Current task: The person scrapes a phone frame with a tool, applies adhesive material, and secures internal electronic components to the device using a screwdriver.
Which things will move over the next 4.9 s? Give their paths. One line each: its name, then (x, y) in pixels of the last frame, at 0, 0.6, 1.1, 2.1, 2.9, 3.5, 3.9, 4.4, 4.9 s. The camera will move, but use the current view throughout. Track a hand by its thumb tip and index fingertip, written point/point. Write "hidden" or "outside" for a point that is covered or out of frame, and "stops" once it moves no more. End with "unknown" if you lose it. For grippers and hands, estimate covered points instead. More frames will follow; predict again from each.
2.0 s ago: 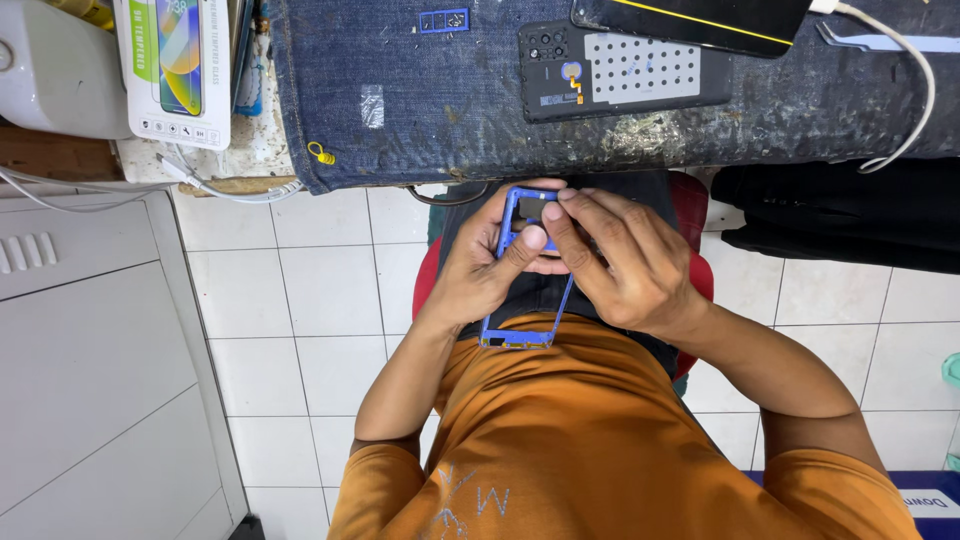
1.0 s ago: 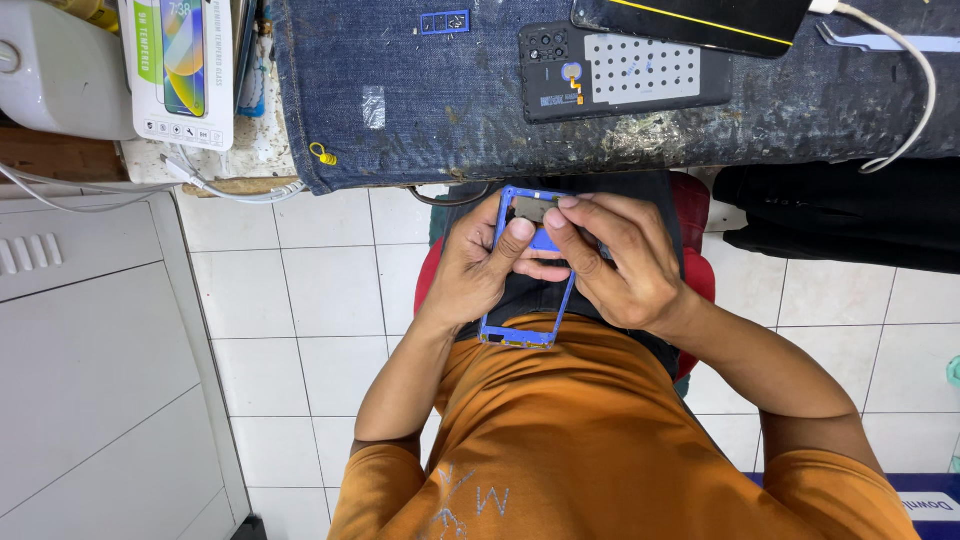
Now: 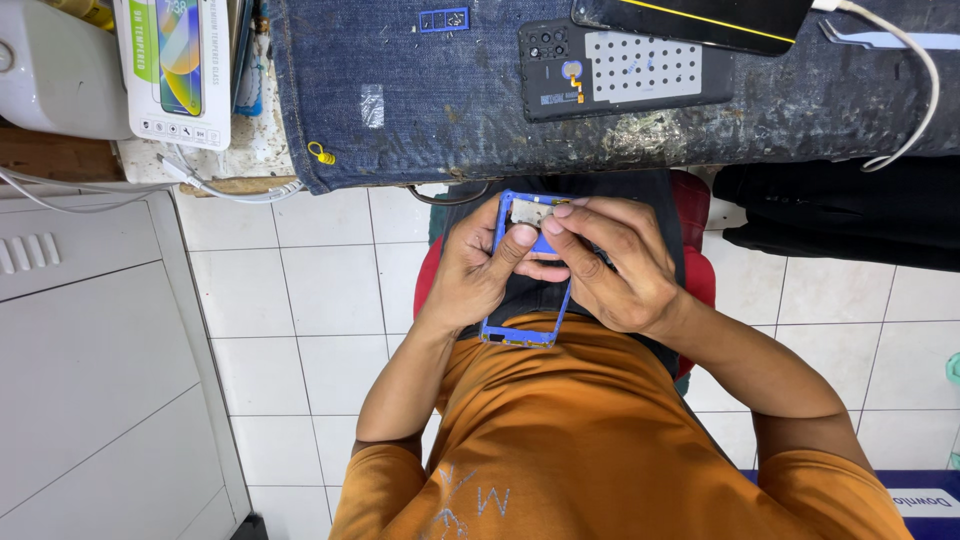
blue phone frame: (530, 268) (536, 267) (562, 235) (567, 232) (564, 225) stops
flat metal scraper blade: (533, 213) (548, 211) (544, 222) (533, 235) (540, 236) (538, 234) (547, 232) (536, 242) (540, 245)
left hand: (526, 225)/(550, 203) (534, 221)/(558, 201) (561, 265)/(547, 152) (598, 256)/(561, 163) (612, 258)/(559, 157) (611, 252)/(552, 154) (613, 260)/(550, 157) (607, 256)/(559, 163) (608, 278)/(558, 160)
right hand: (564, 247)/(548, 221) (582, 222)/(573, 213) (559, 228)/(565, 205) (557, 244)/(558, 226) (558, 237)/(568, 228) (555, 240)/(564, 227) (561, 241)/(573, 228) (555, 245)/(562, 232) (566, 246)/(569, 235)

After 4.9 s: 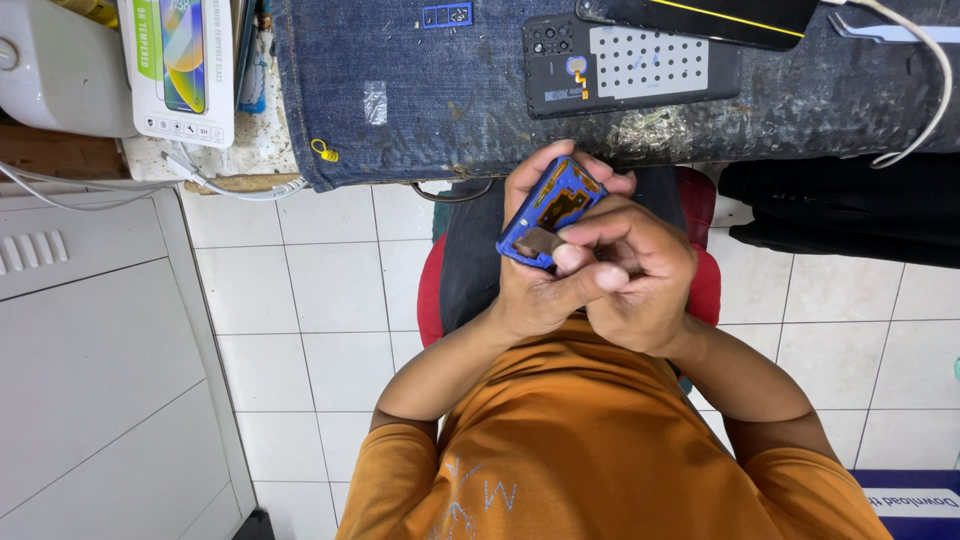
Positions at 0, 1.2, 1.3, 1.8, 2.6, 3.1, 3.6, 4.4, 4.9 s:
blue phone frame: (567, 225) (532, 285) (533, 283) (535, 233) (565, 189) (563, 186) (566, 181) (571, 180) (572, 176)
flat metal scraper blade: (546, 243) (590, 245) (582, 259) (626, 247) (624, 172) (616, 171) (590, 172) (573, 177) (565, 171)
left hand: (616, 276)/(565, 158) (528, 230)/(560, 191) (527, 228)/(556, 192) (464, 218)/(468, 155) (519, 197)/(523, 172) (519, 196)/(523, 178) (522, 194)/(525, 178) stops
right hand: (572, 244)/(575, 233) (611, 242)/(609, 230) (603, 252)/(601, 241) (643, 243)/(636, 242) (637, 185)/(646, 180) (614, 189)/(617, 193) (592, 191)/(598, 198) (573, 190)/(580, 195) (567, 184)/(575, 189)

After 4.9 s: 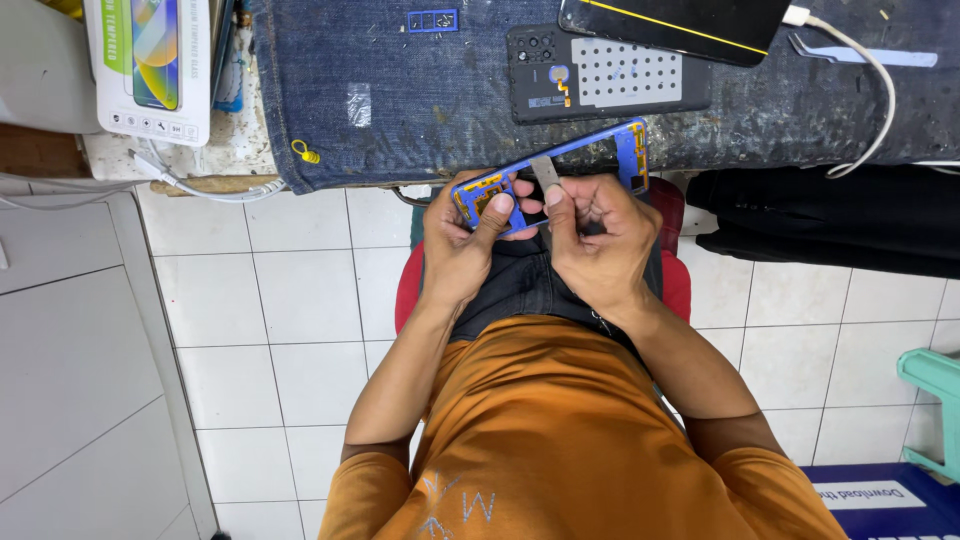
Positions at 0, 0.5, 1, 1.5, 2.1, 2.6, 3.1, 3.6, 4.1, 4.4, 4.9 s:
blue phone frame: (552, 179) (551, 178) (534, 197) (530, 194) (522, 191) (519, 192) (518, 196) (515, 193) (511, 197) (512, 199) (481, 221)
flat metal scraper blade: (546, 174) (545, 184) (517, 251) (512, 251) (515, 256) (520, 237) (528, 217) (535, 192) (556, 151) (571, 142) (825, 72)
left hand: (507, 195)/(510, 175) (503, 196)/(508, 177) (510, 258)/(512, 232) (509, 266)/(514, 236) (521, 263)/(505, 217) (517, 249)/(499, 221) (513, 249)/(496, 222) (505, 243)/(493, 217) (498, 246)/(486, 221) (494, 246)/(486, 223) (408, 254)/(412, 184)
right hand: (548, 187)/(557, 191) (551, 198)/(566, 193) (548, 249)/(550, 245) (539, 264)/(536, 245) (542, 267)/(541, 250) (538, 245)/(540, 236) (542, 215)/(555, 225) (546, 202)/(563, 215) (563, 165)/(574, 177) (587, 146)/(595, 160) (823, 133)/(813, 111)

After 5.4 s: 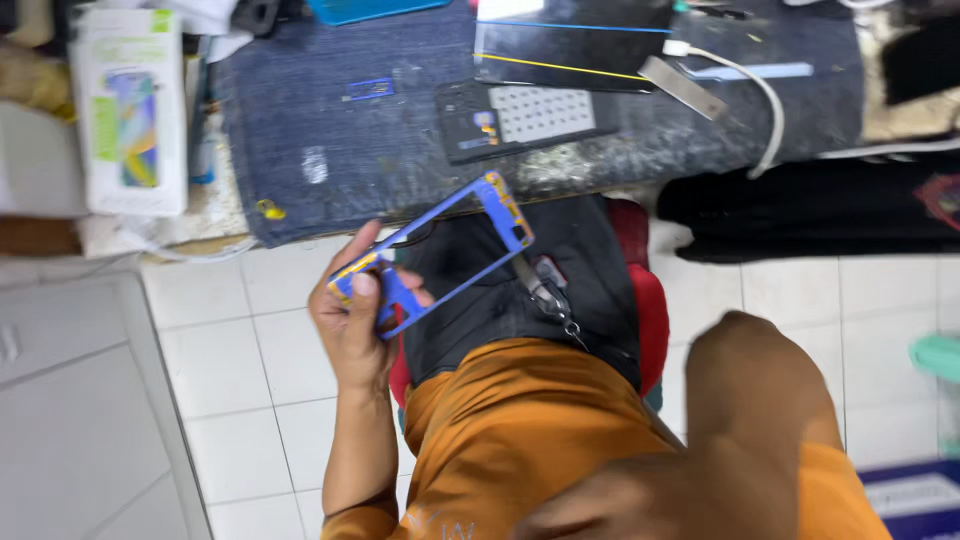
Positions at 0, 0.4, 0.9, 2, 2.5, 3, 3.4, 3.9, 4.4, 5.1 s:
blue phone frame: (435, 255) (463, 222) (448, 227) (458, 225) (453, 226) (454, 229) (456, 227) (455, 225) (450, 218) (367, 259)
blue electric screwdriver tool: hidden hidden outside (545, 291) (598, 258) (545, 301) (559, 278) (588, 254) (630, 215) (531, 220)
left hand: (372, 276)/(378, 227) (408, 255)/(409, 211) (414, 247)/(412, 213) (439, 249)/(432, 220) (433, 254)/(425, 223) (435, 253)/(428, 225) (433, 253)/(426, 222) (432, 251)/(424, 221) (422, 244)/(417, 213) (393, 276)/(416, 202)
right hand: (687, 377)/(695, 363) (667, 74)/(674, 43) outside (545, 306)/(544, 273) (591, 272)/(595, 247) (544, 316)/(542, 283) (557, 299)/(559, 268) (578, 268)/(582, 241) (614, 234)/(618, 209) (495, 247)/(513, 218)

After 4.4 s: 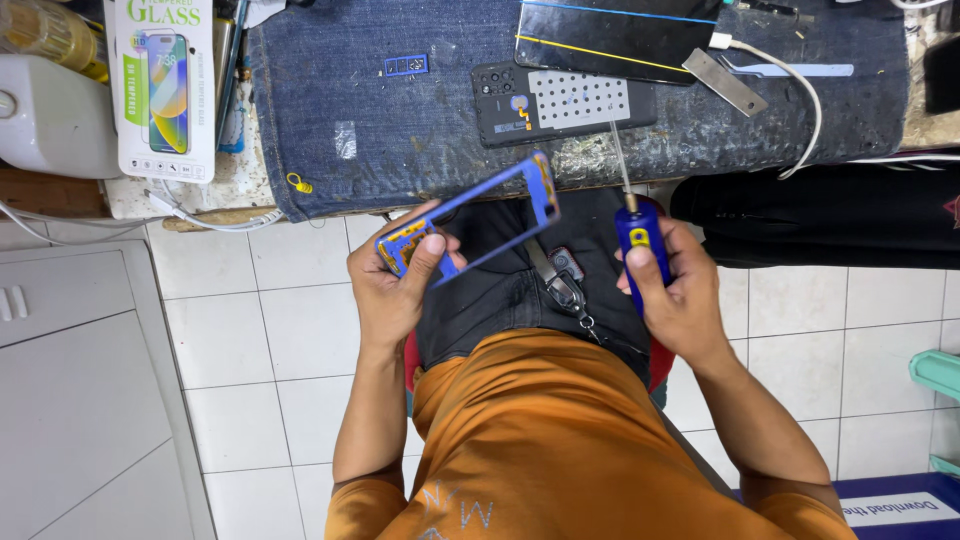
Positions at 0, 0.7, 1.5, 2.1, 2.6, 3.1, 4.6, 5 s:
blue phone frame: (471, 220) (390, 249) (392, 219) (298, 218) (396, 200) (375, 203) (449, 225) (452, 229)
blue electric screwdriver tool: (641, 240) (549, 232) (547, 268) (520, 311) (528, 344) (521, 343) (557, 329) (559, 328)
left hand: (442, 242)/(438, 212) (417, 268)/(445, 200) (378, 237)/(441, 190) (233, 262)/(361, 165) (334, 236)/(452, 164) (323, 250)/(433, 160) (393, 228)/(485, 212) (394, 226)/(493, 217)
right hand: (624, 256)/(629, 233) (511, 254)/(531, 228) (536, 276)/(526, 240) (515, 322)/(505, 279) (523, 357)/(518, 317) (518, 356)/(514, 315) (560, 346)/(545, 291) (564, 348)/(548, 293)

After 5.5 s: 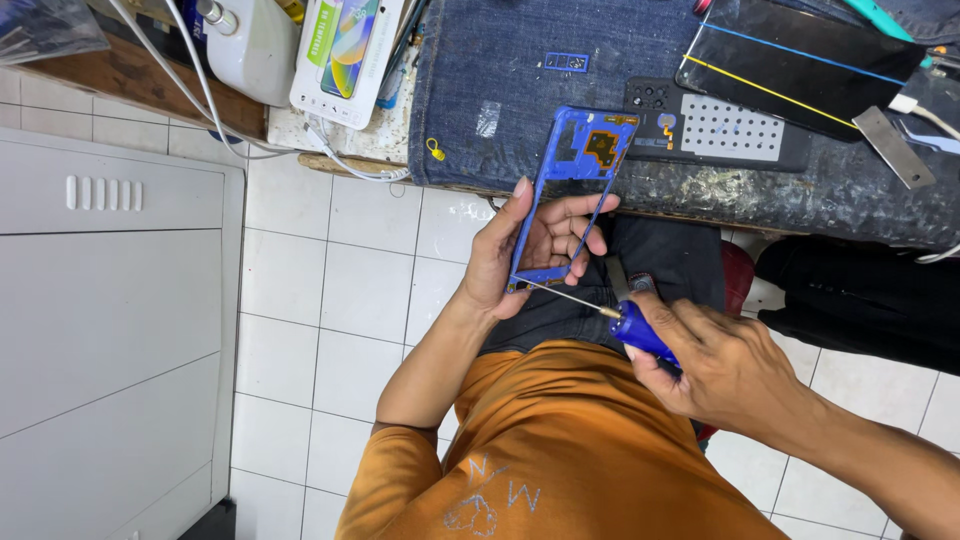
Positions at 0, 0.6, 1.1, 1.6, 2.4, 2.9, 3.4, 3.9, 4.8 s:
blue phone frame: (570, 199) (573, 208) (575, 216) (580, 224) (551, 205) (491, 191) (499, 199) (496, 210) (478, 206)
blue electric screwdriver tool: (641, 330) (656, 306) (675, 286) (675, 288) (643, 349) (615, 357) (657, 342) (648, 336) (648, 339)
left hand: (517, 178)/(610, 202) (518, 183)/(615, 211) (525, 193)/(608, 212) (528, 195)/(622, 226) (479, 181)/(604, 203) (448, 215)/(544, 165) (519, 227)/(559, 183) (542, 237)/(554, 184) (528, 233)/(530, 176)
right hand: (637, 353)/(636, 295) (654, 328)/(658, 269) (667, 308)/(679, 246) (665, 309)/(680, 248) (642, 368)/(639, 310) (608, 366)/(617, 315) (640, 352)/(648, 307) (632, 345)/(643, 299) (629, 349)/(640, 305)

